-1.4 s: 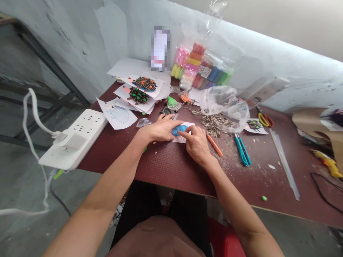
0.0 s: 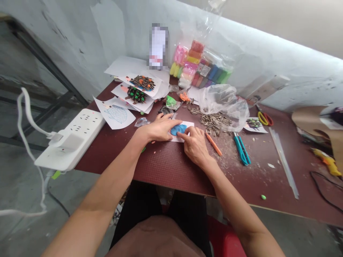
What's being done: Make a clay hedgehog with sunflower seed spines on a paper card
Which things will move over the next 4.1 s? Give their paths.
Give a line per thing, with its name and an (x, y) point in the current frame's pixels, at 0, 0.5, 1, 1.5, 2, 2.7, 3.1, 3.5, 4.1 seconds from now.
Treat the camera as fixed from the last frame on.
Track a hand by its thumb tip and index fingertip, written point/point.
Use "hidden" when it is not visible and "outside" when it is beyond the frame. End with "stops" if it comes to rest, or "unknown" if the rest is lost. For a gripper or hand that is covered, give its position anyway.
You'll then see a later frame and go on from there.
right hand: (184, 137)/(175, 134) (184, 138)/(172, 136) (184, 138)/(173, 135) (189, 136)/(179, 134) (188, 137)/(178, 137) (190, 136)/(184, 136) (190, 137)/(182, 137) (188, 138)/(182, 141) (193, 136)/(183, 130)

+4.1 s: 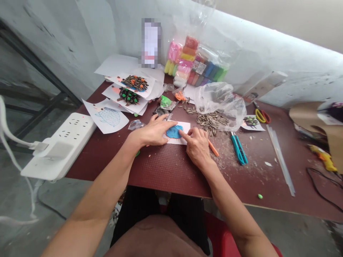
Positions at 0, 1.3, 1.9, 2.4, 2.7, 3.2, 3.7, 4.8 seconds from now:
left hand: (166, 138)/(179, 125) (166, 138)/(178, 125) (166, 128)/(176, 120) (166, 118)/(175, 116) (177, 120)/(183, 119) (178, 122)/(179, 124) stops
right hand: (189, 136)/(178, 131) (188, 137)/(179, 130) (189, 137)/(179, 131) (190, 137)/(181, 133) (190, 137)/(182, 134) (192, 136)/(183, 133) (191, 136)/(181, 131) (183, 133)/(175, 129)

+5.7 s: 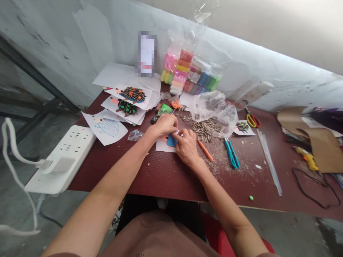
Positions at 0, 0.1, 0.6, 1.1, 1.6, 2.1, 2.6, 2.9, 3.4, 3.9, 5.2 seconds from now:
right hand: (178, 139)/(171, 136) (177, 139)/(170, 136) (176, 139)/(168, 136) (179, 140)/(168, 134) (178, 144)/(170, 140) (177, 146)/(169, 142) (181, 145)/(172, 139) (181, 145)/(172, 141) (180, 147)/(171, 141) (185, 144)/(175, 139) (187, 147)/(177, 138)

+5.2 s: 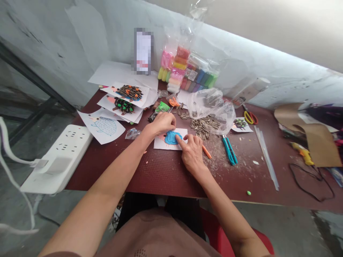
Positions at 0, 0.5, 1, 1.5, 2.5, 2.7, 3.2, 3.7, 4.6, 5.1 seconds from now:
right hand: (185, 144)/(176, 136) (186, 143)/(177, 135) (189, 143)/(179, 135) (187, 139)/(177, 132) (181, 138)/(171, 133) (181, 138)/(171, 132) (177, 136)/(168, 132) stops

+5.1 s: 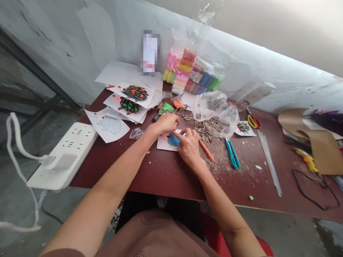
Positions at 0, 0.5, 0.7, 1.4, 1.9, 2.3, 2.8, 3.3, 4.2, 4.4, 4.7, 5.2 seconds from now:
right hand: (180, 138)/(170, 133) (180, 142)/(170, 136) (179, 145)/(170, 139) (175, 148)/(167, 142) (175, 147)/(166, 140) (179, 147)/(168, 142) (179, 148)/(167, 143) (183, 146)/(172, 140) (186, 146)/(175, 139) (184, 145)/(175, 139) (185, 149)/(175, 142) (184, 149)/(174, 143)

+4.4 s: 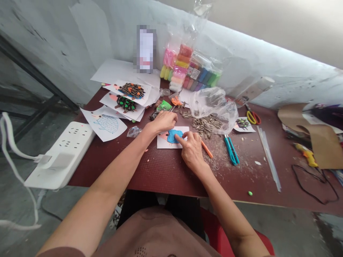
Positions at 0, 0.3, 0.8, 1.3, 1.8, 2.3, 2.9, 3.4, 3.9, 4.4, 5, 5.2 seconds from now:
right hand: (183, 142)/(173, 136) (184, 146)/(174, 140) (183, 147)/(172, 141) (183, 146)/(172, 141) (185, 147)/(175, 142) (187, 146)/(177, 140) (190, 143)/(181, 136) (191, 139)/(180, 132) (188, 141)/(179, 135) (189, 147)/(179, 139) (185, 146)/(174, 141) (183, 146)/(172, 141)

